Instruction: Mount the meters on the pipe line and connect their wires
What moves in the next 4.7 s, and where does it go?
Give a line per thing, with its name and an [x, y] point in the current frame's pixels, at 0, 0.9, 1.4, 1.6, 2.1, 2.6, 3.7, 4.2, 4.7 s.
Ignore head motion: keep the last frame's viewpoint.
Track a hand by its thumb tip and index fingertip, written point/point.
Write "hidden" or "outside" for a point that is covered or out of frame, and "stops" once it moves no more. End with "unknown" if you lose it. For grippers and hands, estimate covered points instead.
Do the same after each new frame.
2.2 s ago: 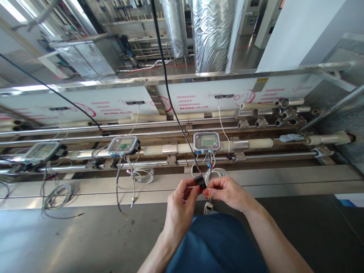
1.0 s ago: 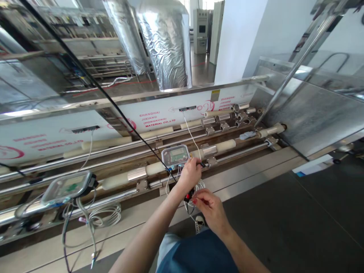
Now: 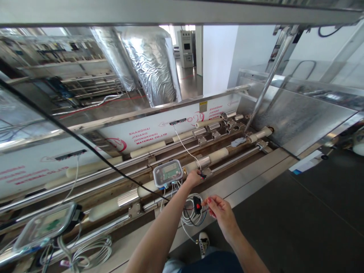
black and red terminal clip on black cable: [197, 205] [205, 196] [204, 188] [204, 188] [203, 191] [201, 191] [201, 189] [198, 192] [195, 194]
black terminal clip on white cable: [201, 174] [201, 171] [200, 169] [200, 169] [199, 171] [198, 172] [199, 173] [195, 182] [191, 190]
meter lead with thin coloured wire ends: [205, 203] [212, 191] [209, 183] [208, 182] [206, 183] [205, 183] [205, 182] [205, 192] [204, 200]
left hand: [201, 176]/[200, 175] [203, 175]/[203, 171] [201, 171]/[199, 169] [201, 172]/[199, 170] [199, 174]/[198, 172] [198, 175]/[197, 173] [197, 176]/[198, 174] [186, 229]/[188, 217] outside
right hand: [208, 199]/[205, 205] [213, 187]/[210, 191] [209, 178]/[208, 183] [208, 177]/[207, 183] [205, 180]/[205, 185] stops

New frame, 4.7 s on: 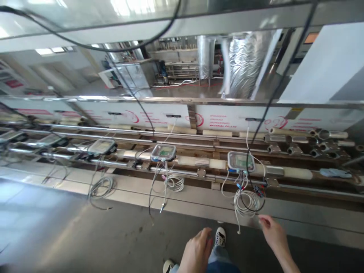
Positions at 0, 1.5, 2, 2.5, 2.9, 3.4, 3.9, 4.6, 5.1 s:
meter lead with thin coloured wire ends: [150, 212] hidden hidden [140, 189] [137, 180] [134, 179] [130, 178] [127, 179] [127, 181]

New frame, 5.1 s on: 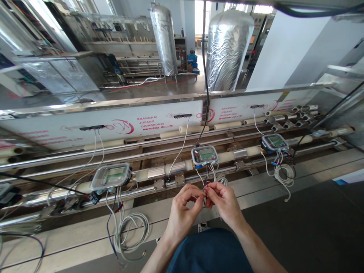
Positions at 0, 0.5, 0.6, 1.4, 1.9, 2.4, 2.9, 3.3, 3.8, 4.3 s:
black and red terminal clip on black cable: [197, 146] [197, 146] [197, 146] [197, 146] [197, 146] [199, 154] [205, 165] [208, 166] [207, 167] [207, 170]
meter lead with thin coloured wire ends: [205, 194] [203, 195] [203, 194] [205, 194] [224, 186] [227, 180] [221, 175] [219, 175] [216, 178] [214, 179]
left hand: [202, 196]/[205, 201] [200, 187]/[200, 190] [199, 187]/[199, 188] [200, 189]/[199, 191] [195, 160]/[191, 154] [203, 157]/[201, 153] [206, 171]/[201, 168] [209, 171]/[202, 171] [207, 173]/[202, 172] [204, 179]/[203, 174]
right hand: [207, 188]/[205, 192] [206, 193]/[202, 199] [206, 193]/[202, 198] [206, 199]/[206, 191] [220, 183]/[219, 188] [223, 176]/[222, 181] [218, 174]/[218, 179] [217, 176]/[218, 181] [215, 180]/[215, 183] [215, 180]/[214, 185]

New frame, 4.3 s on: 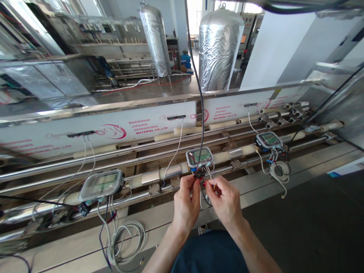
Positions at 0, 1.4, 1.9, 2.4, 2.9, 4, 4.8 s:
black and red terminal clip on black cable: [200, 174] [190, 185] [183, 172] [183, 171] [184, 172] [188, 172] [185, 169]
black terminal clip on white cable: [164, 184] [165, 184] [169, 178] [170, 177] [171, 178] [180, 177] [179, 173]
meter lead with thin coloured wire ends: [208, 184] [193, 199] [185, 185] [183, 184] [183, 184] [186, 182] hidden
left hand: [198, 184]/[197, 179] [168, 186]/[164, 182] [168, 183]/[164, 177] [171, 180]/[166, 181] [172, 181]/[166, 183] [175, 185]/[175, 181] [160, 208]/[159, 198]
right hand: [209, 185]/[209, 189] [194, 200]/[191, 202] [184, 185]/[184, 187] [183, 185]/[182, 186] [186, 186]/[183, 188] [185, 185]/[185, 190] [183, 186]/[183, 174]

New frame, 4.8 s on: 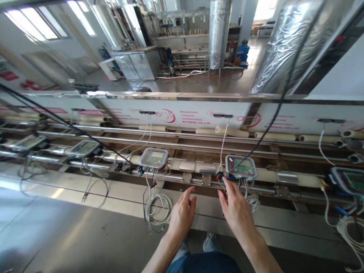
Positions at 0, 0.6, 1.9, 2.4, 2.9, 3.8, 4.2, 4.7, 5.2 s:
black and red terminal clip on black cable: [230, 177] [187, 211] stops
black and red terminal clip on black cable: [140, 170] [140, 170] [140, 170] [140, 170] [140, 170] [136, 179] [112, 194] [97, 196] [97, 195]
meter lead with thin coloured wire ends: [145, 220] [123, 224] [106, 195] [92, 195] [93, 196] [108, 199] [99, 197] [80, 202] [82, 201]
left hand: [194, 199]/[194, 190] [95, 247]/[107, 240] [114, 204]/[113, 216] [94, 196]/[104, 195] [92, 192]/[99, 193] [130, 184]/[134, 179] [103, 201]/[107, 192] [86, 201]/[96, 195] [83, 200]/[94, 194]
right hand: [221, 192]/[222, 179] [132, 223]/[131, 215] [106, 197]/[113, 197] [98, 198]/[103, 201] [99, 199]/[107, 201] [114, 199]/[118, 204] [103, 200]/[107, 204] [85, 204]/[89, 208] [88, 204]/[89, 209]

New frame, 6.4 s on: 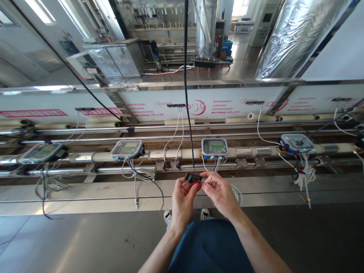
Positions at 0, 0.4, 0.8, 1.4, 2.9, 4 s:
black and red terminal clip on black cable: [193, 179] [192, 182] [191, 183] [194, 182] [182, 174] [183, 175]
meter lead with thin coloured wire ends: [205, 182] [203, 184] [203, 185] [203, 188] [188, 168] [188, 168]
left hand: [199, 184]/[191, 180] [197, 187]/[188, 185] [198, 188]/[188, 185] [180, 171]/[179, 168] [181, 166]/[177, 163] [181, 168]/[177, 165]
right hand: [203, 185]/[205, 190] [202, 187]/[203, 192] [200, 188]/[202, 193] [201, 186]/[199, 188] [187, 170]/[188, 173] [188, 169]/[187, 172]

